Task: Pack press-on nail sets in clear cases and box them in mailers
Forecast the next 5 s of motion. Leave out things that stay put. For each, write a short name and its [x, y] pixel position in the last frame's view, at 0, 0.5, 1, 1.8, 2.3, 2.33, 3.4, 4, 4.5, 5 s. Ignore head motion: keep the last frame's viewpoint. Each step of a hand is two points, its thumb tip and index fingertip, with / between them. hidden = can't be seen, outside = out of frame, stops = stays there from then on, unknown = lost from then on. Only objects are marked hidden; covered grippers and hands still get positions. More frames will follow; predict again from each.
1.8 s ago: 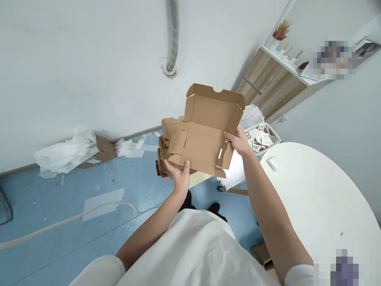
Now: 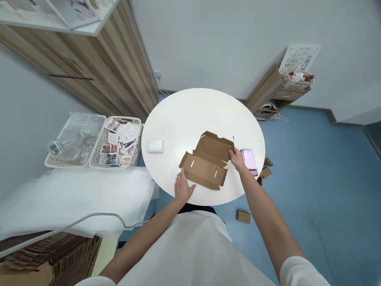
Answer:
brown cardboard mailer box: [207, 161] [207, 156] [207, 155] [202, 157] [199, 159] [199, 159] [198, 160] [200, 160] [199, 159] [205, 159]
left hand: [194, 184]/[182, 169] [197, 180]/[201, 177] [204, 176]/[207, 155] [185, 173]/[180, 165] [187, 171]/[185, 169] [186, 171]/[185, 170] [189, 184]/[189, 158] [191, 184]/[189, 158] [193, 184]/[191, 158] [197, 185]/[195, 160]

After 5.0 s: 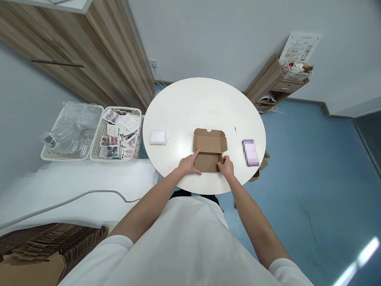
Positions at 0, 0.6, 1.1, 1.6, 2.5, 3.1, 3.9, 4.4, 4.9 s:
brown cardboard mailer box: [209, 150] [211, 150] [212, 148] [216, 143] stops
white foam-wrapped packet: [158, 137] [158, 137] [158, 137] [158, 137] [158, 137] [156, 136] [200, 145] [228, 152] [234, 155]
left hand: [202, 175]/[199, 151] [203, 171]/[198, 152] [199, 165]/[198, 161] [203, 160]/[201, 155] [180, 156]/[174, 153] [153, 142]/[149, 135] [193, 152]/[190, 143] [211, 159]/[212, 152] [213, 163]/[212, 153]
right hand: [221, 164]/[223, 162] [221, 162]/[223, 159] [225, 166]/[224, 162] [227, 161]/[226, 157] [230, 163]/[233, 155] [168, 142]/[171, 137] [205, 151]/[205, 147] [223, 158]/[219, 154] [221, 161]/[218, 154]

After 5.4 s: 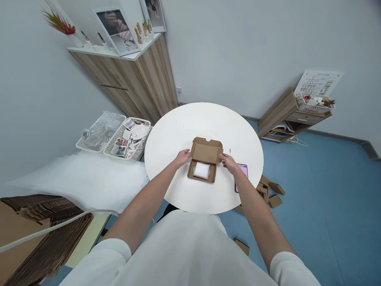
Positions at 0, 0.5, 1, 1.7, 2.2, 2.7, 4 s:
brown cardboard mailer box: [204, 160] [202, 157] [201, 167] [201, 170] [201, 171] [194, 181] [195, 172]
left hand: [191, 155]/[190, 150] [188, 161]/[192, 150] [181, 172]/[188, 158] [188, 173]/[189, 165] [188, 178]/[189, 167] [185, 187]/[183, 171] [184, 171]/[184, 164]
right hand: [221, 156]/[219, 156] [218, 161]/[215, 155] [218, 176]/[218, 160] [214, 182]/[216, 171] [212, 184]/[213, 176] [208, 184]/[211, 178] [210, 173]/[209, 170]

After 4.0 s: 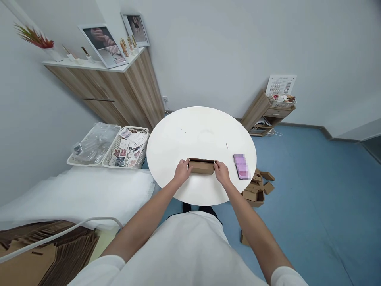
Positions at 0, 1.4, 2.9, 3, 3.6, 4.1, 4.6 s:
brown cardboard mailer box: [201, 166] [200, 165] [229, 171] [244, 170] [281, 180] [270, 176] [267, 178]
left hand: [192, 167]/[190, 161] [188, 168]/[189, 163] [219, 178]/[212, 172] [234, 176]/[225, 169] [272, 186]/[268, 176] [265, 186]/[258, 181] [222, 177]/[217, 174]
right hand: [216, 164]/[214, 162] [212, 173]/[213, 169] [238, 181]/[237, 174] [253, 181]/[252, 175] [290, 193]/[290, 189] [271, 190]/[270, 185] [252, 182]/[250, 180]

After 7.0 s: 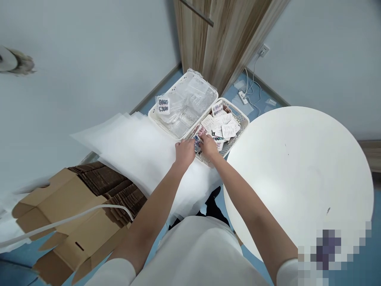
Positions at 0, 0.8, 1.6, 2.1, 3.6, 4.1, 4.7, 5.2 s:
dark blue press-on nail set: [198, 144] [198, 145] [215, 155] [273, 228] [316, 271] [321, 271] [320, 265] [323, 262]
left hand: [193, 147]/[196, 143] [194, 149]/[196, 142] [206, 156]/[209, 148] [271, 226]/[265, 209] [312, 270]/[302, 260] [316, 275]/[306, 265] [326, 269]/[311, 257] [321, 268]/[310, 254]
right hand: [201, 143]/[199, 139] [203, 146]/[203, 143] [223, 162]/[222, 160] [288, 254]/[287, 231] outside/[329, 266] outside/[328, 274] [338, 279]/[327, 256] [340, 278]/[328, 258]

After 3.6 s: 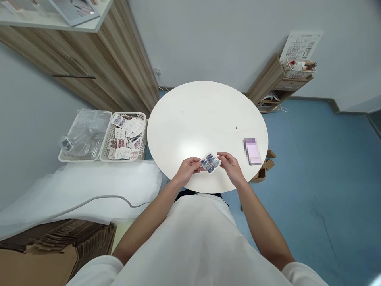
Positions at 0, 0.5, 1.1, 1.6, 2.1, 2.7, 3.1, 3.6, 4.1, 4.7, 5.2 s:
dark blue press-on nail set: [210, 163] [214, 160] [218, 159] [222, 156] [214, 155] [172, 148] [162, 143] [160, 140] stops
left hand: [202, 163]/[202, 164] [208, 164]/[207, 165] [215, 157]/[211, 159] [216, 159]/[214, 158] [211, 160]/[207, 154] [169, 155]/[167, 143] [159, 149]/[158, 138] [155, 149]/[154, 141] [154, 148]/[154, 139] [154, 149]/[151, 138] [160, 157]/[157, 149]
right hand: [222, 157]/[218, 154] [222, 166]/[223, 159] [225, 157]/[222, 151] [230, 156]/[225, 152] [221, 164]/[218, 147] [177, 154]/[177, 142] [167, 148]/[166, 138] [162, 149]/[167, 140] [161, 149]/[165, 139] [161, 152]/[165, 140] [166, 164]/[166, 149]

